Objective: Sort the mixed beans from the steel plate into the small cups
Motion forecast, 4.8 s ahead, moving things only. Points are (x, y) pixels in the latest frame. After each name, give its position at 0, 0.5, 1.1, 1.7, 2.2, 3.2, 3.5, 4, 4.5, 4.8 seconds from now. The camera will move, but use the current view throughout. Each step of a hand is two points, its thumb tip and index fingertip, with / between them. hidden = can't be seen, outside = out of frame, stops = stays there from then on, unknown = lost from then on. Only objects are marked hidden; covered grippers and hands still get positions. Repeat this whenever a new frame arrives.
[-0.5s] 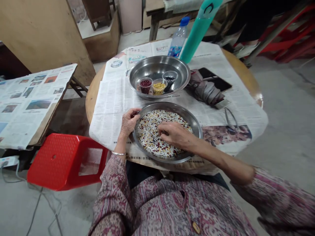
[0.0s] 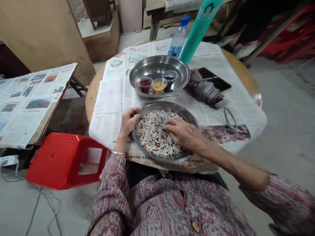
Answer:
left hand: (139, 115)/(141, 110) (139, 115)/(141, 110) (139, 116)/(141, 110) (138, 114)/(139, 110) (161, 123)/(162, 113) (180, 137)/(180, 118) (177, 142)/(178, 139) (157, 148)/(153, 145) (164, 131)/(165, 122) (158, 140)/(157, 129)
right hand: (170, 131)/(164, 133) (150, 127)/(145, 129) (153, 119)/(147, 120) (171, 117)/(165, 118) (170, 135)/(164, 135) (190, 134)/(184, 133) (192, 134)/(186, 134) (190, 134)/(185, 135) stops

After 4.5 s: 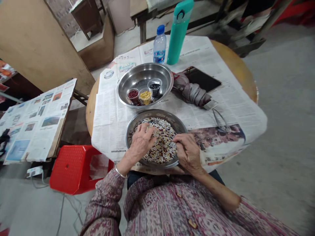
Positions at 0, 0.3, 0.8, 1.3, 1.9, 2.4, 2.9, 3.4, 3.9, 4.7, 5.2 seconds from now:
left hand: (155, 139)/(155, 130) (151, 148)/(149, 137) (158, 132)/(162, 130) (166, 160)/(166, 145) (164, 140)/(163, 131) (149, 146)/(151, 145) (161, 149)/(163, 145) (160, 138)/(159, 130) (158, 142)/(161, 143) (135, 95)/(137, 96) (133, 93)/(136, 95)

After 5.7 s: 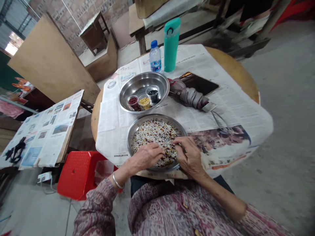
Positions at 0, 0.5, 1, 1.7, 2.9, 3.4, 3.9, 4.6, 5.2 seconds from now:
left hand: (162, 152)/(163, 153) (151, 131)/(149, 125) (157, 152)/(157, 152) (159, 132)/(154, 123) (159, 143)/(162, 139) (160, 157)/(165, 158) (154, 143)/(158, 143) (148, 142)/(153, 142) (162, 145)/(167, 144)

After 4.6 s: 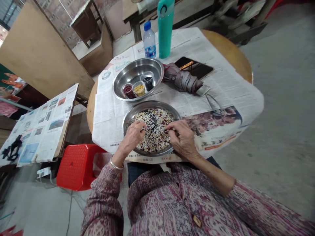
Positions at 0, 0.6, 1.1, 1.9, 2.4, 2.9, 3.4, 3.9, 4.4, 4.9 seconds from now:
left hand: (143, 129)/(148, 129) (157, 131)/(162, 130) (149, 133)/(150, 125) (141, 129)/(139, 123) (145, 123)/(145, 117) (149, 132)/(151, 132) (149, 133)/(153, 129) (164, 138)/(169, 138) (161, 145)/(157, 149) (154, 127)/(159, 121)

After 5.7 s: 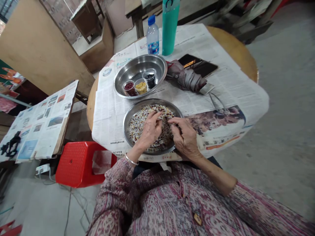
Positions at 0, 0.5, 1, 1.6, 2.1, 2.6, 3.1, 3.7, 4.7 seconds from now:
left hand: (159, 121)/(164, 115) (168, 122)/(172, 118) (147, 119)/(146, 119) (160, 127)/(168, 124) (135, 131)/(137, 134) (139, 130)/(140, 132) (131, 119)/(132, 114) (131, 119)/(132, 115) (127, 118)/(128, 115)
right hand: (173, 126)/(167, 124) (173, 126)/(167, 125) (172, 127)/(167, 124) (172, 127)/(167, 125) (171, 127)/(167, 127) (171, 129)/(168, 128) (167, 130)/(164, 125) (139, 141)/(136, 140) (141, 136)/(143, 138)

